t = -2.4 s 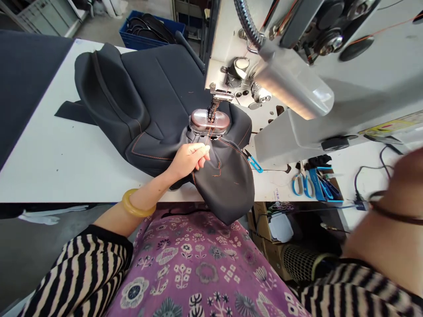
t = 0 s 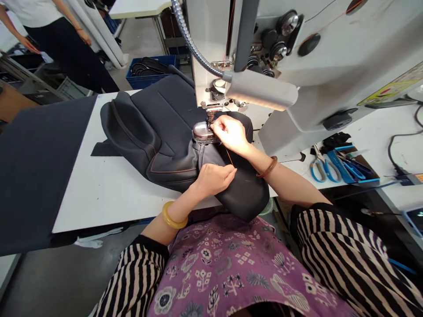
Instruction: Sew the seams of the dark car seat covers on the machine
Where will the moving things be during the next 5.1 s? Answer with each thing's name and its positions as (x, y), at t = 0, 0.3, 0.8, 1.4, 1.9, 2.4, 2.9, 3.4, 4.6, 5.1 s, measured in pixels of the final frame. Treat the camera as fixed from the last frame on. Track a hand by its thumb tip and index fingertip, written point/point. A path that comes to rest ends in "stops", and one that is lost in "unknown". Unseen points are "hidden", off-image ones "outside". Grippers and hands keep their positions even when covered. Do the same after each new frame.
dark car seat cover: (178, 143) (178, 140) (178, 140) (178, 140) (178, 140) (179, 139) (184, 143) (183, 143) (168, 135) (179, 149)
orange thread: (229, 156) (215, 145) (213, 147) (227, 174) (219, 165) (230, 115) (243, 141) stops
blue thread snips: (263, 159) (263, 159) (263, 159) (263, 159) (263, 159) (263, 159) (264, 155) (311, 160) hidden hidden
left hand: (234, 170)/(228, 178) (204, 148)/(212, 149) (212, 155)/(213, 160) (219, 188)/(221, 195) (206, 192)/(208, 196) (205, 191)/(205, 195) (206, 190)/(205, 194) (211, 194)/(207, 197) (190, 142)/(193, 145) (189, 126)/(189, 130)
right hand: (212, 125)/(219, 131) (213, 153)/(220, 157) (216, 155)/(220, 157) (224, 141)/(215, 132) (225, 139)/(216, 130) (240, 111)/(234, 110) (259, 165)/(255, 158) (305, 168)/(303, 163) (196, 159)/(205, 156) (200, 141)/(212, 141)

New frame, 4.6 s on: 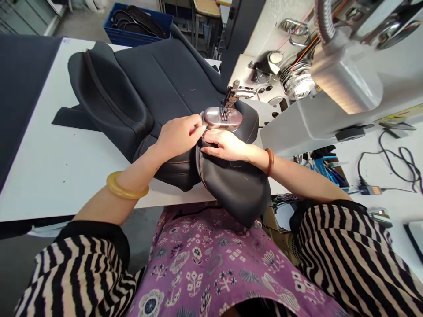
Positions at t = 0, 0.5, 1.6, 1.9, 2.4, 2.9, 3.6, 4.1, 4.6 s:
dark car seat cover: (169, 114) (179, 134) (190, 115) stops
left hand: (197, 129)/(198, 132) (199, 108)/(197, 113) (213, 141)/(224, 126) (217, 140)/(224, 125) (216, 138)/(224, 124) (217, 136)/(224, 122) (216, 135)/(224, 125) stops
right hand: (202, 150)/(213, 148) (211, 130)/(226, 131) (227, 130)/(241, 135) (235, 120)/(236, 121) (235, 106)/(237, 118) (235, 99)/(231, 104) (234, 97)/(229, 103) (236, 102)/(233, 105) (238, 105)/(234, 113)

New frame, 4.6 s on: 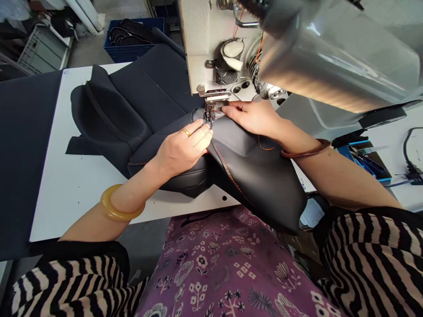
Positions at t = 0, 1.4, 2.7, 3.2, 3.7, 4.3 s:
right hand: (224, 105)/(224, 113) (221, 99)/(217, 102) (221, 97)/(216, 101) (223, 99)/(213, 101) (221, 98)/(218, 104) (219, 96)/(212, 102)

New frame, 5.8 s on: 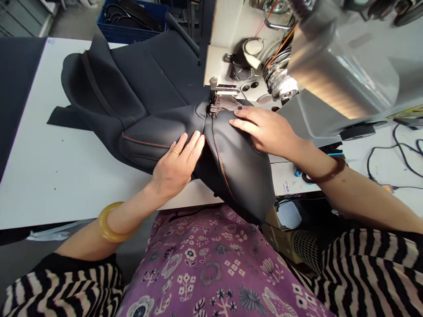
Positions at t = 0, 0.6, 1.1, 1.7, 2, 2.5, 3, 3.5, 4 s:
dark car seat cover: (175, 122) (178, 114) (182, 110) (180, 123) (180, 125) (185, 119) (187, 120) (188, 116) (191, 119)
left hand: (185, 160)/(204, 139) (180, 145)/(194, 147) (179, 146)/(198, 144) (193, 193)/(211, 188) (185, 175)/(184, 163) (185, 150)/(191, 143) (193, 147)/(206, 145) (195, 157)/(207, 139) (203, 166)/(209, 145)
right hand: (248, 130)/(228, 121) (251, 138)/(232, 130) (228, 134)/(228, 138) (240, 130)/(232, 135) (228, 152)/(209, 151) (228, 152)/(212, 149) (254, 141)/(235, 139) (257, 130)/(239, 125) (238, 134)/(228, 139)

